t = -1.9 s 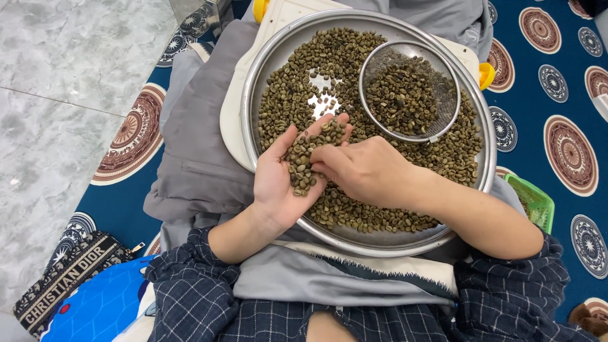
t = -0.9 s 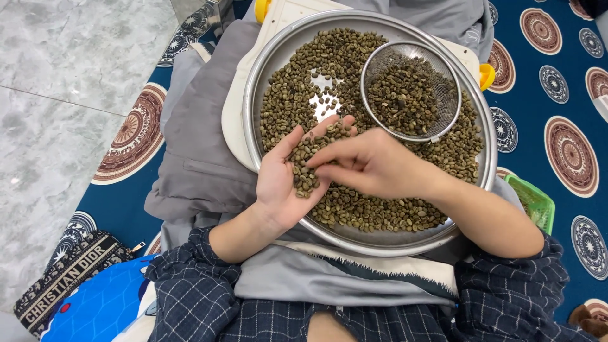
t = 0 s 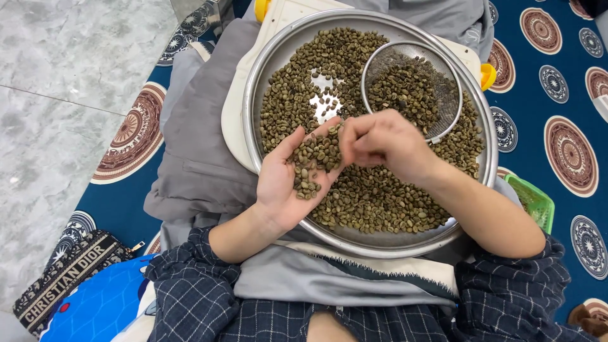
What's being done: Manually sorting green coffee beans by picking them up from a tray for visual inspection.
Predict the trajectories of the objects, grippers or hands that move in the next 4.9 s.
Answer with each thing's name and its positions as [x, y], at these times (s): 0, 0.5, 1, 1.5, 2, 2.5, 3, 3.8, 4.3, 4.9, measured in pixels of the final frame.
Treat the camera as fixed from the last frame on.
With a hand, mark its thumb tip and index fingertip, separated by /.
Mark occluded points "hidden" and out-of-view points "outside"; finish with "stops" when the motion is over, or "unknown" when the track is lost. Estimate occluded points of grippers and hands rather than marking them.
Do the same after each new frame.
right hand: [353, 141]/[341, 147] [330, 168]/[323, 165] [328, 162]/[313, 149] [370, 129]/[356, 132] [327, 164]/[328, 149] [333, 151]/[323, 143] [365, 143]/[343, 157] [342, 148]/[333, 151] [342, 164]/[332, 171] [337, 174]/[327, 169]

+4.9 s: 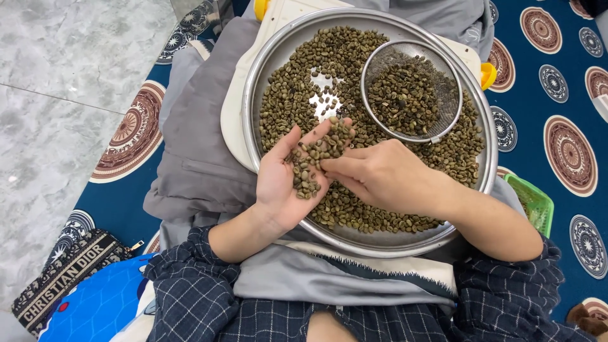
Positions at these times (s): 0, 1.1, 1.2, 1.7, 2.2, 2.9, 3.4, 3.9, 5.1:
handful of green coffee beans: [314, 158] [315, 169] [314, 170] [313, 171] [323, 162] [318, 168] [320, 164] [321, 168] [312, 171]
left hand: [293, 126]/[330, 116] [302, 123]/[343, 117] [303, 128]/[341, 121] [304, 127]/[340, 120] [305, 128]/[345, 119] [308, 129]/[344, 126] [303, 127]/[346, 121] [306, 129]/[347, 127] [302, 129]/[342, 120]
right hand: [337, 173]/[327, 168] [344, 138]/[330, 148] [333, 144]/[318, 145] [329, 142]/[318, 135] [394, 76]/[395, 71] [343, 139]/[339, 130] [357, 131]/[348, 124] [356, 139]/[347, 130] [343, 160]/[328, 149]

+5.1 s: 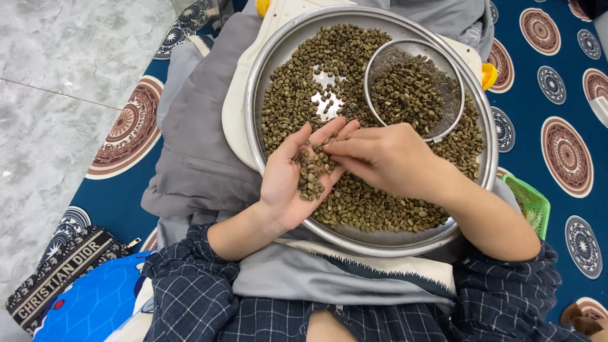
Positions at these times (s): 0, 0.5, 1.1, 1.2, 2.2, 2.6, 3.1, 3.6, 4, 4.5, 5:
left hand: [305, 128]/[344, 118] [305, 128]/[346, 118] [310, 128]/[334, 134] [314, 128]/[357, 120] [305, 126]/[348, 114] [306, 128]/[344, 116] [307, 128]/[348, 119] [302, 126]/[350, 121] [294, 121]/[340, 108] [280, 118]/[340, 106] [275, 117]/[341, 106]
right hand: [345, 160]/[330, 148] [380, 123]/[368, 126] [352, 138]/[326, 137] [339, 166]/[320, 146] [357, 143]/[337, 151] [336, 163]/[320, 148] [350, 146]/[345, 142] [339, 159]/[333, 151] [386, 119]/[374, 127] [341, 156]/[339, 145] [334, 175]/[331, 137]

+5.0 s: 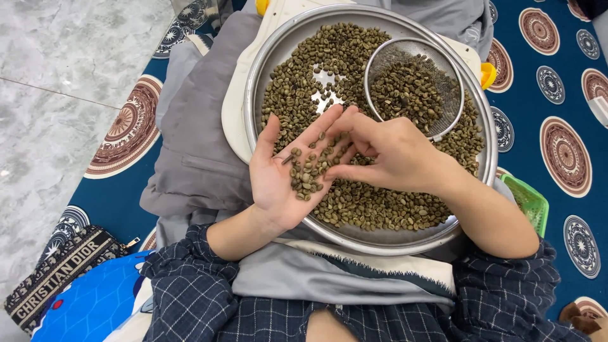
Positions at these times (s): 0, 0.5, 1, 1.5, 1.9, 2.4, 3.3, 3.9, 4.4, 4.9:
handful of green coffee beans: [310, 171] [308, 171] [309, 173] [307, 176] [305, 181] [306, 181] [307, 181] [305, 181] [308, 184] [310, 182]
left hand: [275, 117]/[341, 106] [267, 116]/[328, 98] [275, 118]/[331, 98] [275, 117]/[330, 97] [284, 120]/[339, 103] [281, 120]/[337, 100] [283, 121]/[329, 104] [291, 125]/[330, 106] [302, 128]/[342, 114] [282, 119]/[336, 106]
right hand: [334, 175]/[331, 137] [348, 140]/[334, 132] [357, 149]/[350, 145] [348, 154]/[332, 158] [323, 175]/[311, 166] [327, 169]/[311, 158] [369, 132]/[357, 133] [322, 180]/[314, 170] [320, 178]/[316, 173] [349, 156]/[327, 163]

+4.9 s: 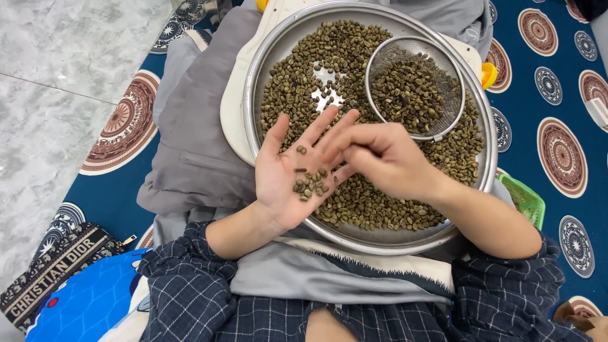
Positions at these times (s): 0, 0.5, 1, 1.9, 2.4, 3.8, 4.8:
left hand: [282, 117]/[336, 104] [283, 119]/[335, 105] [276, 117]/[332, 104] [272, 113]/[328, 101] [296, 122]/[337, 110] [302, 125]/[340, 122] [285, 119]/[340, 104]
right hand: [349, 155]/[327, 162] [329, 172]/[319, 161] [344, 167]/[332, 165] [347, 158]/[343, 158] [342, 135]/[342, 152] [358, 168]/[350, 177] [368, 142]/[356, 146]

